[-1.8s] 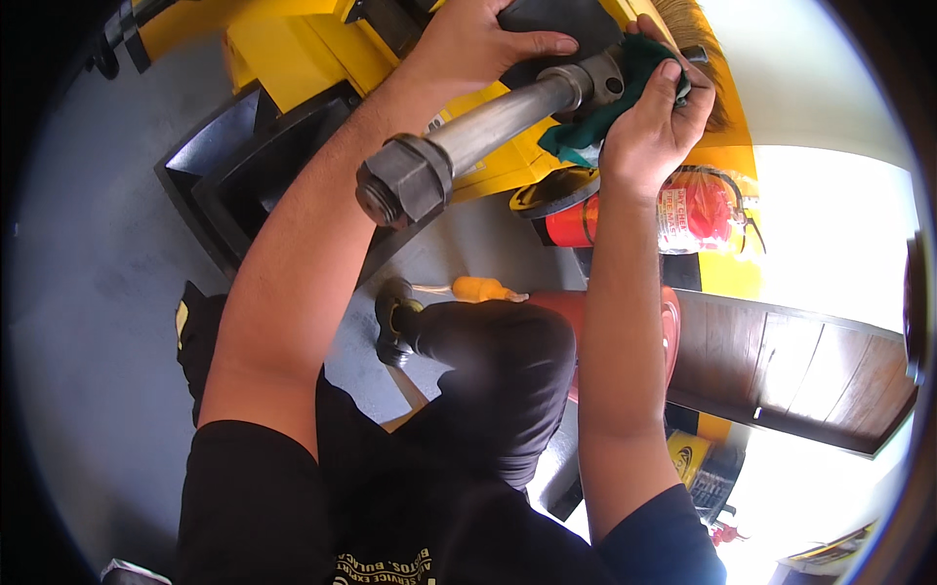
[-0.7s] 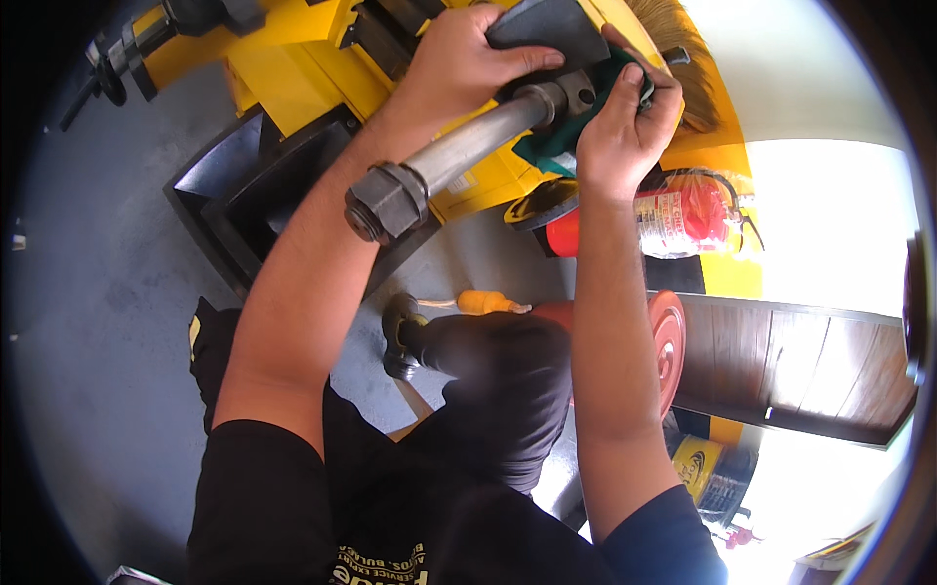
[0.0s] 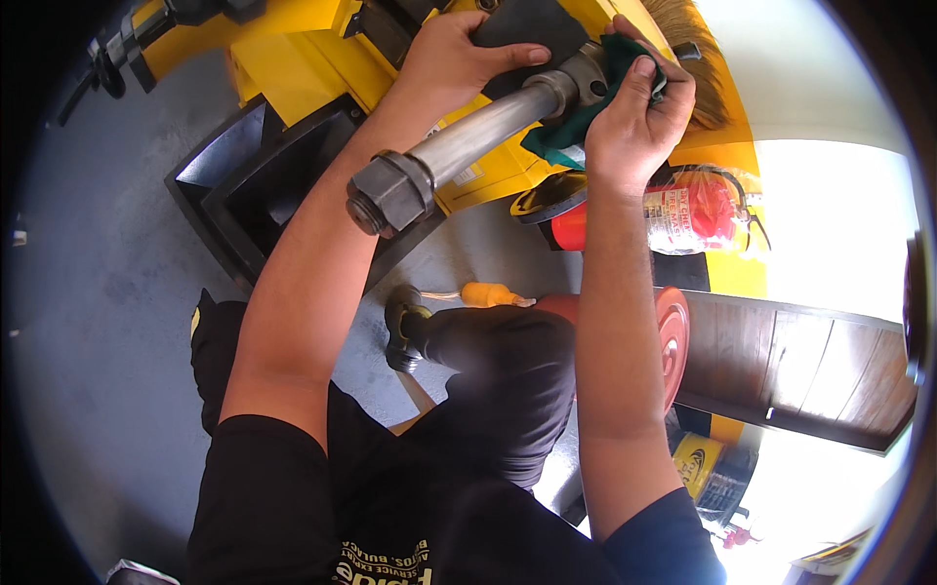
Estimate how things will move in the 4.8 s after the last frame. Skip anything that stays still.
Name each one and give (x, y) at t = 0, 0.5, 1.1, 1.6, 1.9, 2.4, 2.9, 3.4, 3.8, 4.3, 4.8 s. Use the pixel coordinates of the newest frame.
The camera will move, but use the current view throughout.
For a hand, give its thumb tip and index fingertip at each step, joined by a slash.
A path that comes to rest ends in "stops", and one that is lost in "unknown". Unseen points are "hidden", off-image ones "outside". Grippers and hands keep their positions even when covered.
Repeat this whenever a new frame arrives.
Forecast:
dark gray sandpaper sheet: (530, 26) (567, 35) (554, 32) (607, 38) (464, 30) (587, 35) (552, 26) (560, 31) (588, 37) (581, 33) (575, 28)
green cloth: (589, 114) (584, 115) (589, 110) (586, 122) (597, 110) (585, 127) (592, 108) (603, 107) (605, 119) (609, 104) (605, 112)
left hand: (568, 50)/(540, 39) (571, 58)/(543, 26) (555, 46)/(535, 37) (589, 48)/(558, 22) (495, 10)/(462, 7) (588, 56)/(559, 26) (573, 50)/(564, 14) (583, 54)/(555, 22) (590, 52)/(566, 14) outside (575, 59)/(551, 25)
right hand: (646, 58)/(638, 50) (645, 61)/(645, 35) (658, 67)/(657, 43) (657, 69)/(646, 64) (659, 70)/(654, 62) (660, 74)/(654, 65) (658, 66)/(649, 49) (666, 64)/(656, 43) (669, 77)/(662, 60) stops

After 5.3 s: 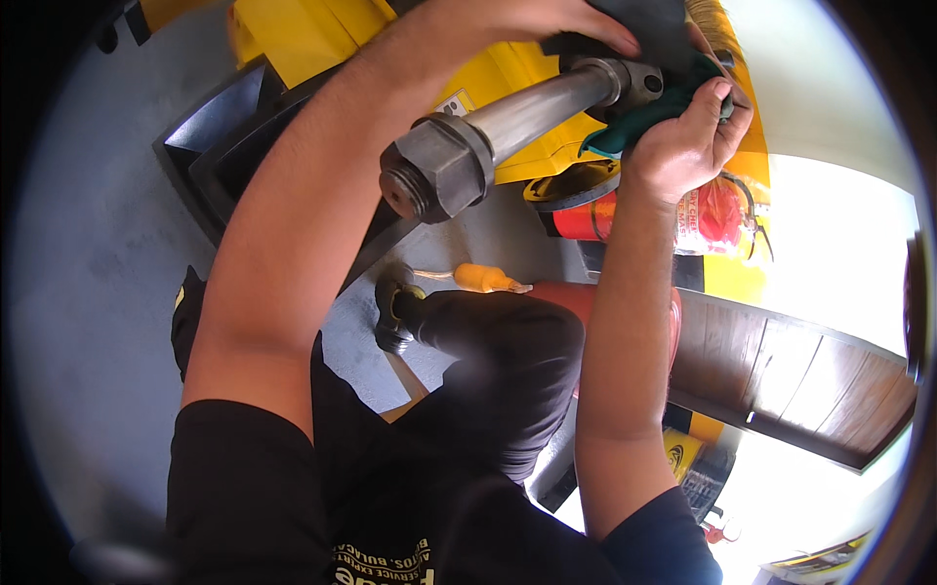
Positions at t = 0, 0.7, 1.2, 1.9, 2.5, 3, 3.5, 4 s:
dark gray sandpaper sheet: (641, 23) (675, 43) (585, 20) (648, 28) (619, 1) (566, 14) (553, 19) (579, 13)
left hand: (623, 47)/(582, 6) (646, 54)/(616, 2) (604, 20)/outside (632, 45)/(602, 12) (628, 17)/outside (591, 40)/(552, 11) (582, 48)/(548, 27) (607, 54)/(582, 9)

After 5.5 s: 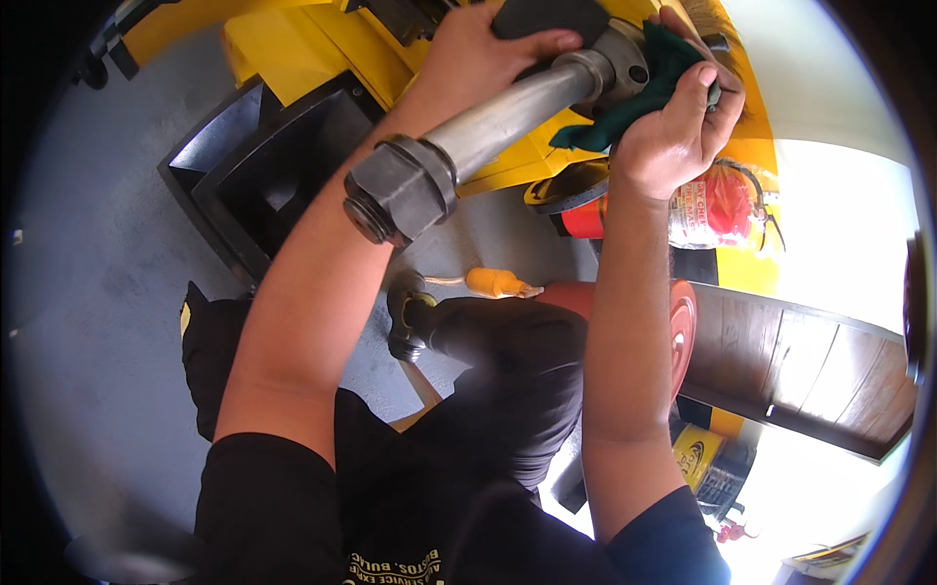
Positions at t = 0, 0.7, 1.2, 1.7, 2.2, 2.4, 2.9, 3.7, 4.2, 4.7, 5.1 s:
dark gray sandpaper sheet: (550, 19) (503, 14) (544, 21) (543, 29) (570, 11) (618, 11) (664, 40) (671, 40) (668, 40) (451, 16) (625, 13)
green cloth: (647, 97) (652, 98) (655, 98) (653, 97) (653, 95) (638, 108) (635, 122) (639, 126) (637, 124) (663, 104) (659, 104)
left hand: (590, 45)/(568, 16) (527, 25)/(503, 21) (577, 37)/(559, 44) (578, 62)/(547, 40) (591, 35)/(562, 11) (619, 41)/(580, 5) (635, 62)/(588, 1) (625, 47)/outside (635, 54)/outside outside (640, 36)/outside
right hand: (709, 73)/(700, 55) (711, 76)/(697, 58) (713, 79)/(701, 58) (713, 77)/(700, 56) (712, 76)/(697, 56) (709, 81)/(699, 63) (728, 95)/(720, 66) (737, 101)/(719, 62) (739, 101)/(725, 60) (728, 93)/(723, 63) (730, 95)/(725, 67)

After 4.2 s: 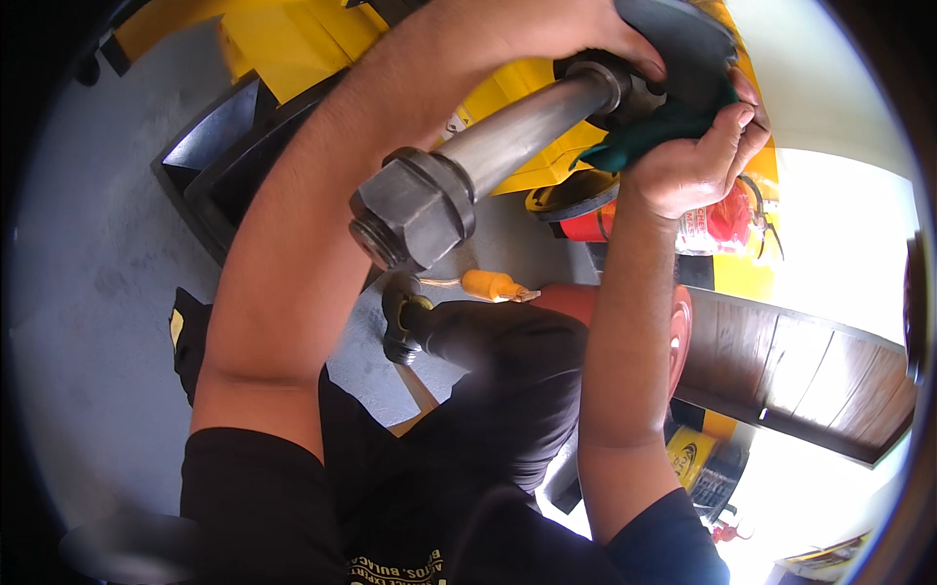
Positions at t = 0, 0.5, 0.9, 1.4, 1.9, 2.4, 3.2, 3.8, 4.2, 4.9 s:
dark gray sandpaper sheet: (685, 51) (460, 15) (643, 21) (577, 12) (537, 43) (522, 55) (520, 53) (525, 58) (537, 59) (537, 35)
green cloth: (647, 135) (674, 116) (670, 115) (674, 110) (652, 109) (618, 134) (616, 124) (609, 121) (619, 121) (623, 109)
left hand: (651, 64)/outside outside (658, 46)/outside (603, 30)/outside (571, 61)/(557, 71) (557, 74)/(553, 87) (556, 60)/(553, 72) (553, 57)/(553, 70) (569, 62)/(560, 80) (575, 43)/(563, 60)
right hand: (752, 116)/(739, 74) (742, 108)/(738, 77) (743, 110)/(739, 81) (746, 110)/(739, 77) (715, 87)/(700, 60) (671, 33)/(644, 16) (673, 32)/(646, 25) (670, 27)/(643, 17) (680, 30)/(652, 21) (683, 27)/(650, 14)

